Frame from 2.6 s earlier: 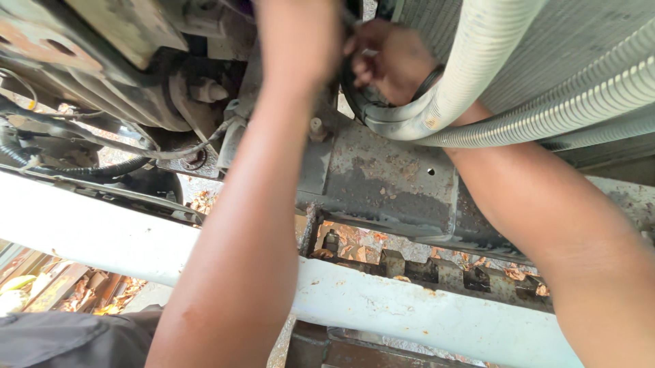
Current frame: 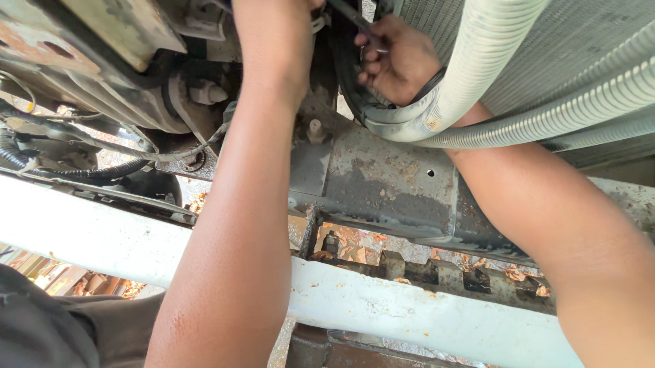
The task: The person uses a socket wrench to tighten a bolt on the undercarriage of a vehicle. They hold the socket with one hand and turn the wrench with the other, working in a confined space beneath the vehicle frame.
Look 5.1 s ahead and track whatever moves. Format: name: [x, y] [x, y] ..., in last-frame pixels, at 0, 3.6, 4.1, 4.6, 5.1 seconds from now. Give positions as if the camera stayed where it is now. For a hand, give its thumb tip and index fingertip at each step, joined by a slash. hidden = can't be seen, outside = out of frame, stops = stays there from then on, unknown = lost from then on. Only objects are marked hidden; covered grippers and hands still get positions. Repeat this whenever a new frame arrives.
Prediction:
right hand: [377, 26]/[367, 44] [377, 24]/[365, 34] [377, 24]/[364, 36] [375, 21]/[360, 36] [402, 28]/[370, 19]

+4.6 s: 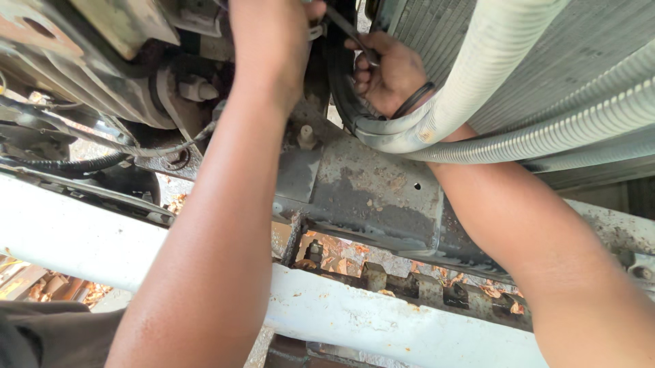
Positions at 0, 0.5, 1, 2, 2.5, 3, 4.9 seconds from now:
dark steel wrench: [348, 29] [354, 29] [361, 29] hidden hidden [360, 27] [363, 31]
chrome socket wrench: hidden [400, 42] outside [361, 25] [335, 8] outside hidden
right hand: [369, 36]/[354, 49] [394, 45]/[365, 34] [379, 58]/[369, 65] [378, 49]/[364, 60] [358, 77]/[350, 80] [381, 41]/[366, 52] [379, 42]/[362, 51]

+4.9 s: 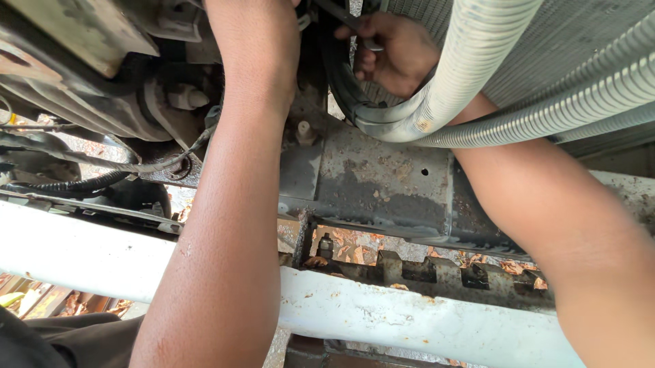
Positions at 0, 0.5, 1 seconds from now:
right hand: [361, 25]/[344, 36] [322, 70]/[307, 68] [365, 39]/[358, 31]

